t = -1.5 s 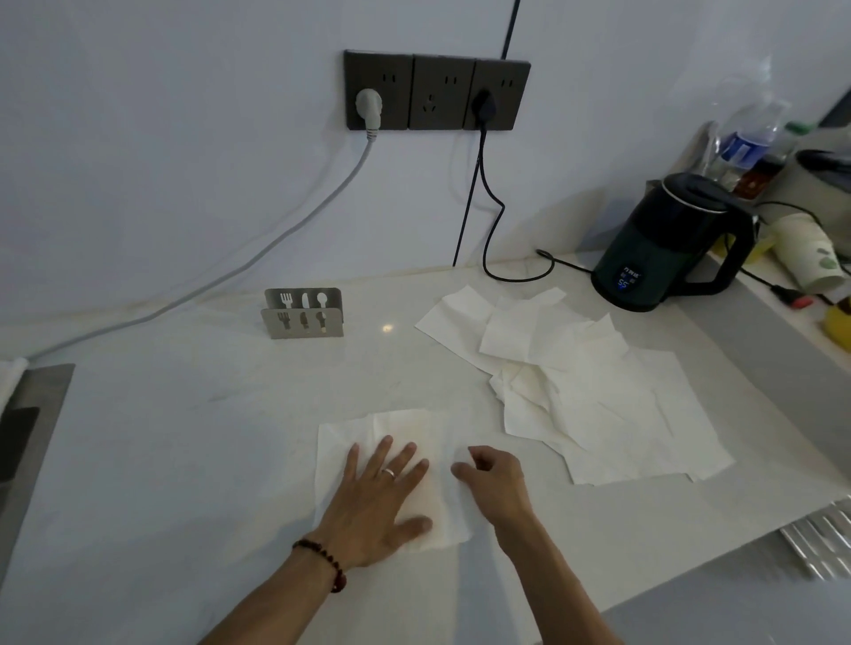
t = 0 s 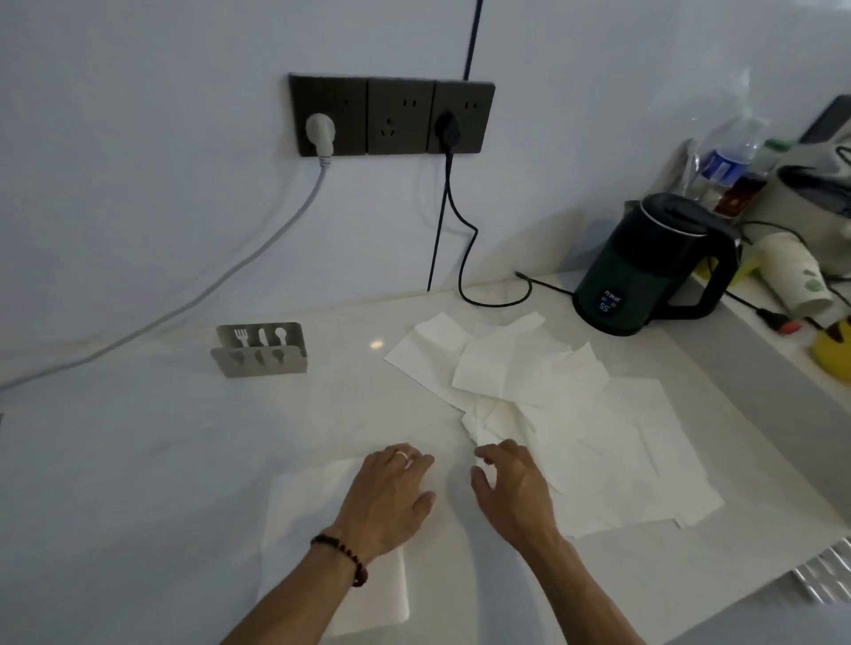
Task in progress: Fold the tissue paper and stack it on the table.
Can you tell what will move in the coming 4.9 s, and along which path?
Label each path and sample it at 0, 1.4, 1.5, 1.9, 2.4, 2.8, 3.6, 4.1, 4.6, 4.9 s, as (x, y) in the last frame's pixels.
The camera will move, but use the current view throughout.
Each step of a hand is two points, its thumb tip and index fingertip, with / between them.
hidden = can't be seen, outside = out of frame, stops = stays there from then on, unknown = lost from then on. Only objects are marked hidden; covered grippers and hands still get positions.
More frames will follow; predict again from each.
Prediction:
white tissue sheet: (300, 521) (300, 521) (300, 521) (300, 521) (300, 521) (300, 521) (298, 568) (298, 557) (355, 550) (358, 546)
white tissue sheet: (497, 426) (429, 454) (419, 466) (388, 543) (393, 560) (388, 562) (412, 528) stops
left hand: (434, 483)/(432, 443) (404, 460)/(419, 442) (390, 475)/(406, 454) (351, 515)/(348, 524) (355, 526)/(341, 543) (347, 530)/(332, 548) (285, 523)/(269, 531) (291, 518)/(284, 531) (317, 527)/(327, 510) (350, 548)/(346, 499)
right hand: (476, 466)/(477, 448) (475, 451)/(457, 456) (448, 464)/(431, 465) (433, 520)/(429, 521) (448, 514)/(464, 538) (440, 513)/(456, 532) (357, 577)/(365, 523) (347, 605)/(356, 531) (392, 534)/(376, 524) (378, 536)/(372, 513)

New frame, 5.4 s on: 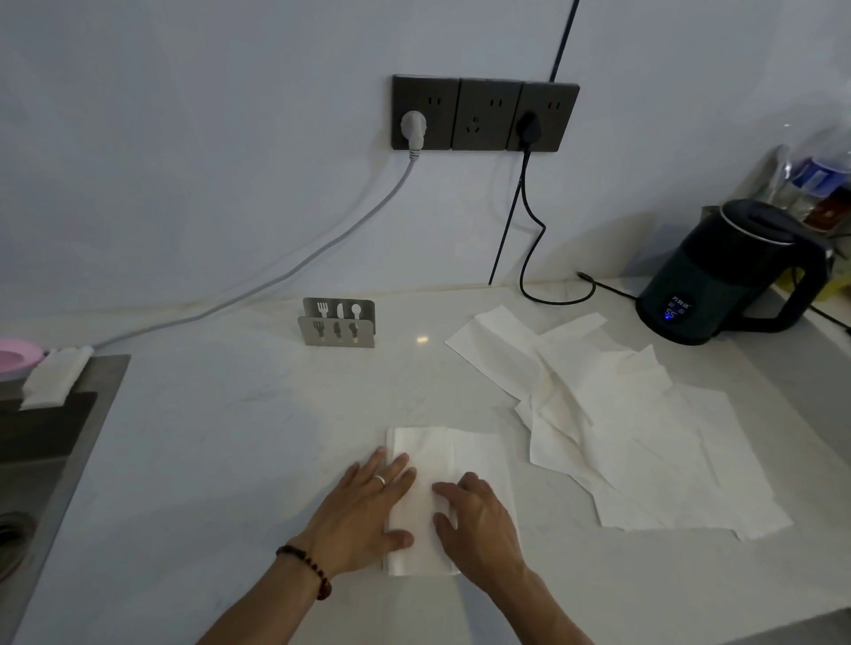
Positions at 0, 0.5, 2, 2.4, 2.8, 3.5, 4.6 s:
white tissue sheet: (505, 327) (505, 327) (482, 372) (462, 380) (401, 469) (385, 492) (369, 456)
left hand: (413, 527)/(412, 457) (419, 534)/(413, 439) (463, 372)/(473, 374) (421, 357)/(430, 369) (371, 435)/(377, 442) (361, 457)/(366, 460) (426, 539)/(432, 495)
right hand: (433, 505)/(432, 478) (445, 511)/(448, 458) (510, 365)/(493, 360) (511, 375)/(518, 402) (452, 464)/(463, 489) (445, 483)/(447, 500) (451, 483)/(454, 492)

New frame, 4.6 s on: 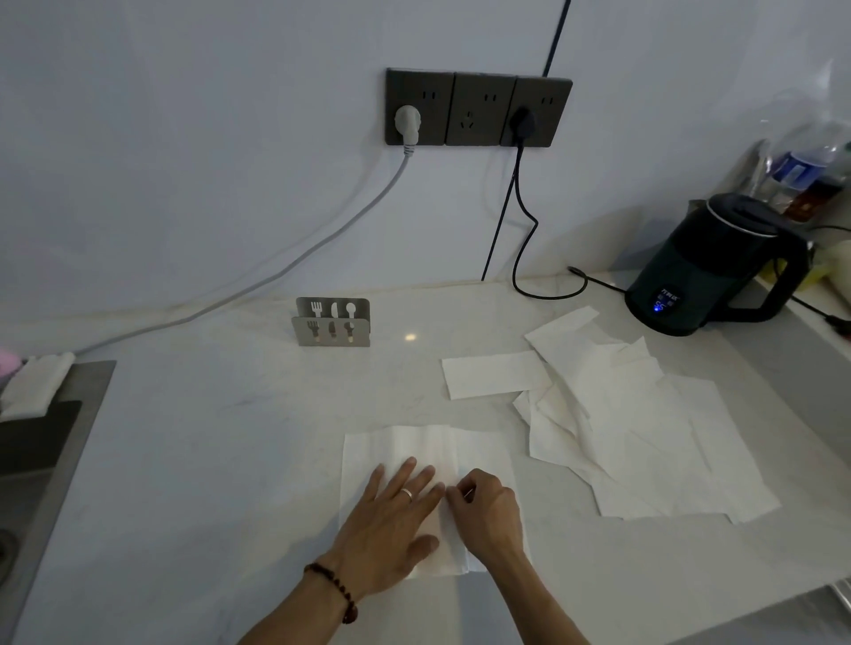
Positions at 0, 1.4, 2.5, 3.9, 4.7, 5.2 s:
white tissue sheet: (484, 465) (438, 524) stops
white tissue sheet: (492, 375) (492, 375) (464, 358) (484, 463) (494, 471) (509, 458)
left hand: (431, 537)/(435, 493) (416, 492)/(398, 472) (437, 439)/(433, 414) (462, 430)/(465, 427) (475, 447)/(493, 432) (455, 441)/(465, 450)
right hand: (454, 481)/(456, 488) (445, 493)/(446, 457) (484, 378)/(480, 381) (483, 440)/(472, 448) (482, 433)/(469, 443) (515, 438)/(499, 446)

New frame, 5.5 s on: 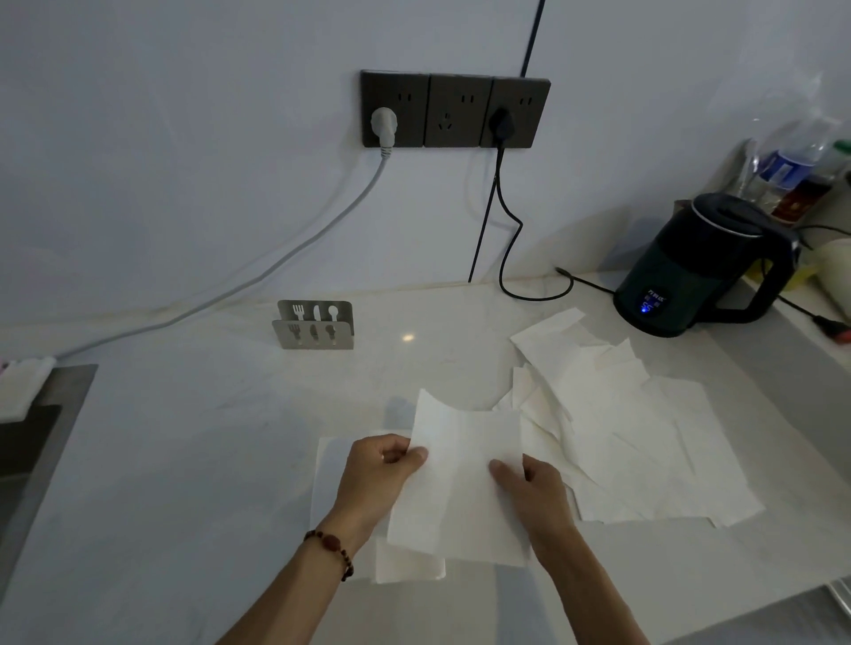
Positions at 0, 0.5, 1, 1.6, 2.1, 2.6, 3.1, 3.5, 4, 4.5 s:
white tissue sheet: (331, 475) (331, 475) (331, 475) (349, 502) (347, 506) (396, 504) (405, 497) stops
white tissue sheet: (461, 483) (437, 514) (427, 500) (423, 492) stops
white tissue sheet: (555, 359) (555, 359) (555, 359) (555, 359) (555, 359) (555, 359) (555, 359) (555, 359) (555, 359) (549, 388)
left hand: (424, 452)/(426, 460) (388, 484)/(386, 497) (386, 485)/(381, 491) (363, 474)/(345, 472) (329, 489)/(322, 502) (378, 463)/(381, 454) (401, 533)/(410, 466) (435, 483)/(435, 450) (547, 423)/(545, 388) (530, 380)/(519, 370)
right hand: (493, 468)/(490, 481) (477, 472)/(501, 498) (473, 471)/(494, 490) (433, 500)/(439, 464) (384, 546)/(385, 470) (396, 545)/(404, 460) (417, 527)/(416, 497) (468, 479)/(468, 458) (582, 387)/(614, 373) (559, 395)/(548, 401)

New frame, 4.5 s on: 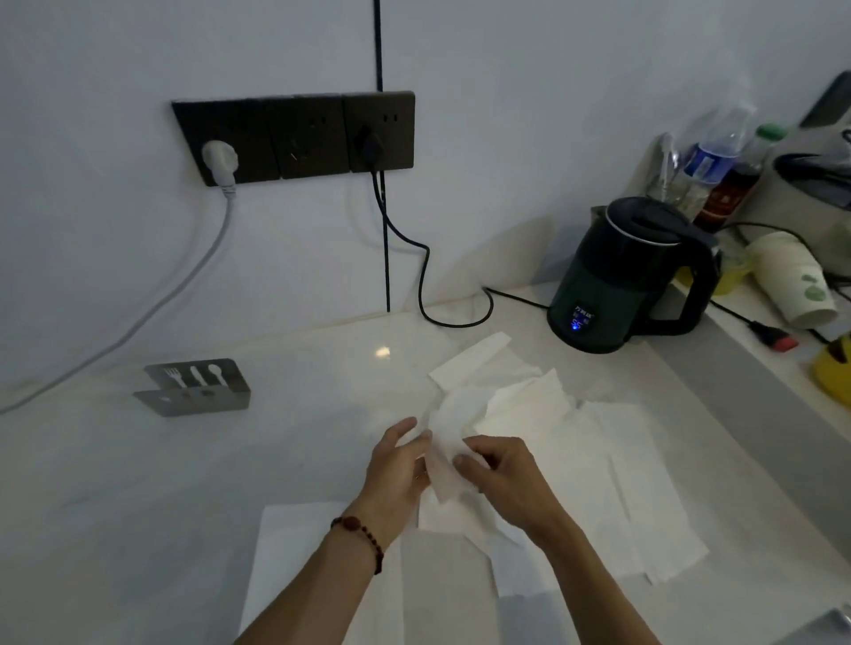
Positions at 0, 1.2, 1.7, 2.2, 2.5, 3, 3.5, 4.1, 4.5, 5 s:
white tissue sheet: (379, 601) (379, 601) (379, 601) (379, 601) (379, 601) (379, 601) (379, 601) (327, 599) (290, 607) (289, 596)
white tissue sheet: (455, 442) (231, 582) (226, 635) (204, 644) (206, 640) (203, 629) (178, 577) stops
left hand: (431, 435)/(422, 421) (255, 564)/(261, 564) (219, 553)/(213, 571) (167, 570)/(171, 580) (171, 563)/(173, 570) (178, 547)/(179, 551) outside/(302, 566) (281, 622)/(303, 587) (266, 571)/(247, 605) (277, 589)/(284, 556)
right hand: (458, 455)/(444, 464) (245, 594)/(237, 575) (306, 564)/(293, 582) (313, 569)/(306, 595) (310, 564)/(311, 585) (323, 562)/(321, 581) (363, 588)/(397, 553) (320, 602)/(310, 599) (304, 601)/(300, 572) (309, 606)/(319, 561)

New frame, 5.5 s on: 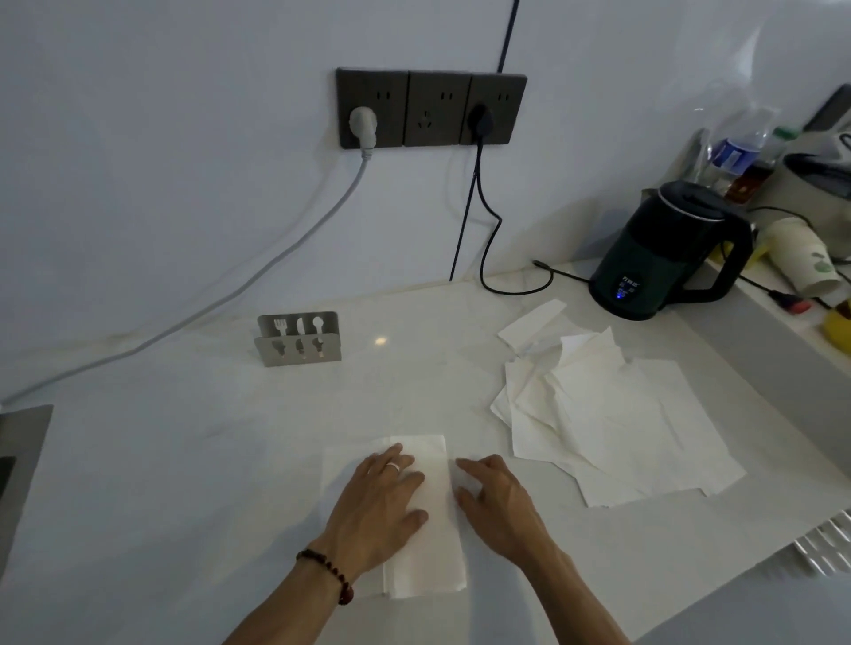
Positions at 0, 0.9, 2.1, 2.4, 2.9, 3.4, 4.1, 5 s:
white tissue sheet: (340, 472) (340, 472) (340, 472) (340, 472) (340, 472) (340, 472) (340, 472) (378, 513)
white tissue sheet: (602, 416) (622, 407) (503, 456) (491, 481) (455, 506) (452, 506) (451, 510) (446, 507)
left hand: (428, 507)/(424, 466) (553, 450)/(537, 436) (467, 391)/(484, 396) (445, 460)/(442, 441) (388, 486)/(394, 498) (386, 490)/(387, 510) (382, 489)/(378, 509) (376, 467)/(370, 480)
right hand: (458, 480)/(456, 453) (601, 431)/(599, 441) (529, 425)/(508, 415) (510, 461)/(506, 466) (485, 485)/(482, 498) (483, 484)/(481, 493) (484, 481)/(508, 461) (406, 553)/(402, 478)

